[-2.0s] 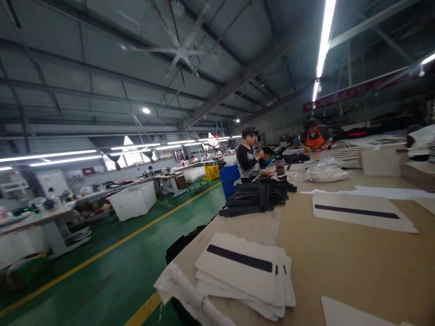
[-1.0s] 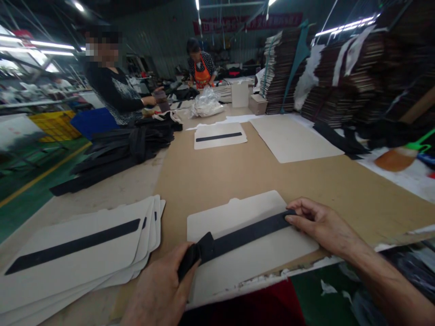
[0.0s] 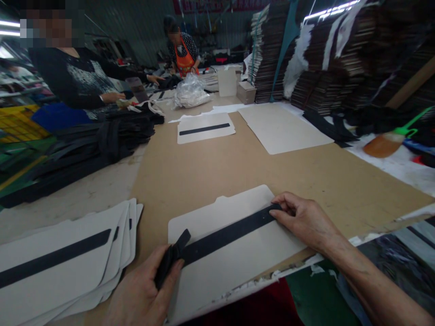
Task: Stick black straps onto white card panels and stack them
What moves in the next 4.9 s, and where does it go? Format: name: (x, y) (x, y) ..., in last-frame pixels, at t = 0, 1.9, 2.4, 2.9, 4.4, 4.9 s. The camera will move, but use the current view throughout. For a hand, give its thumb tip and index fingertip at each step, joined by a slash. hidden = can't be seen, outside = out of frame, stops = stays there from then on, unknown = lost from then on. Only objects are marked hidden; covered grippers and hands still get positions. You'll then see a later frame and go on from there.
white card panel: (230, 243) (230, 243) (230, 243) (230, 243) hidden (194, 108)
black strap: (230, 234) (234, 232) (234, 231) (238, 230) hidden (200, 119)
bundle of black straps: (170, 257) (183, 252) (185, 250) (190, 247) hidden (165, 120)
left hand: (179, 258)/(178, 254) (179, 262)/(183, 264) (179, 262)/(184, 261) (175, 269)/(186, 251) unknown

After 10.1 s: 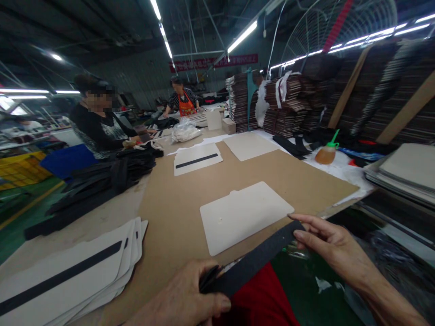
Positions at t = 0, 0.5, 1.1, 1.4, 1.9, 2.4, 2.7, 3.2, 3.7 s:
bundle of black straps: (208, 277) (193, 239) (193, 223) (196, 222) (197, 223) (198, 224) (207, 236) (204, 226) (205, 224)
black strap: (257, 259) (242, 219) (239, 213) (239, 212) (240, 211) (242, 210) stops
left hand: (227, 307)/(227, 297) (210, 234)/(208, 246) (214, 219)/(208, 231) (215, 218)/(209, 232) (214, 218)/(210, 230) (213, 221)/(211, 230) (217, 228)/(218, 237) (211, 225)/(213, 226) (211, 225)/(211, 228)
right hand: (294, 231)/(287, 217) (278, 197)/(279, 196) (268, 193)/(269, 192) (269, 192)/(269, 191) (268, 192)/(269, 192) (269, 193)/(269, 191) (272, 197)/(271, 196) stops

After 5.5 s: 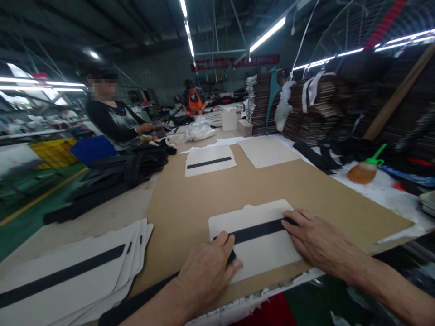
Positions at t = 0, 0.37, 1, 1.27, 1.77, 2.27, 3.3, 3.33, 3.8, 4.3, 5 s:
bundle of black straps: (228, 258) (216, 282) (123, 201) (130, 199) (138, 197) (155, 205) (201, 225) (199, 229) (242, 271) (243, 288) outside
white card panel: (257, 237) (253, 252) (219, 159) (203, 149) (209, 168) stops
black strap: (257, 231) (254, 254) (220, 164) (203, 151) (208, 168) stops
white card panel: (271, 155) (271, 155) (271, 155) (271, 155) (271, 155) (267, 153) (278, 182) (278, 184) (277, 220) (261, 233) (262, 236)
left hand: (232, 267)/(233, 240) (210, 288)/(224, 271) (180, 169)/(188, 171) (176, 161)/(187, 160) (184, 181)/(193, 176) (218, 174)/(219, 176) (243, 212)/(251, 203) (242, 216)/(251, 207) (221, 291)/(236, 272) unknown

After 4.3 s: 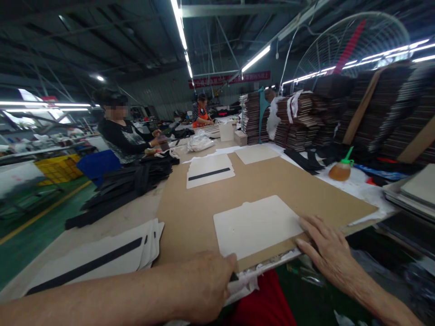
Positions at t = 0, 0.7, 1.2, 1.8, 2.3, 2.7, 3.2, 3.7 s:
bundle of black straps: (240, 261) (241, 278) (242, 269) (236, 267) (220, 234) (218, 222) (215, 222) (215, 223)
black strap: hidden hidden hidden (260, 282) (257, 237) (251, 225) stops
right hand: (302, 239)/(298, 225) (268, 236)/(264, 236) (270, 248)/(261, 236) (279, 263)/(270, 265) (286, 218)/(287, 217) (281, 208)/(283, 207) stops

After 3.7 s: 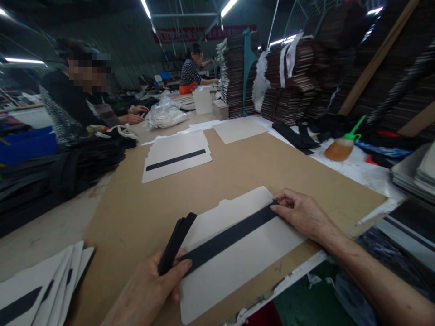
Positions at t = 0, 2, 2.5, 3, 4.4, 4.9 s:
bundle of black straps: (175, 244) (192, 250) (192, 247) (195, 246) outside (210, 275)
white card panel: (232, 246) (232, 246) (232, 246) (232, 246) (233, 253) (225, 252)
black strap: (230, 236) (234, 235) (234, 232) (242, 231) (234, 258) (235, 248)
left hand: (193, 256)/(185, 259) (187, 267)/(188, 270) (189, 263)/(185, 271) (188, 262)/(188, 268) (178, 300)/(196, 276) (175, 310)/(184, 293)

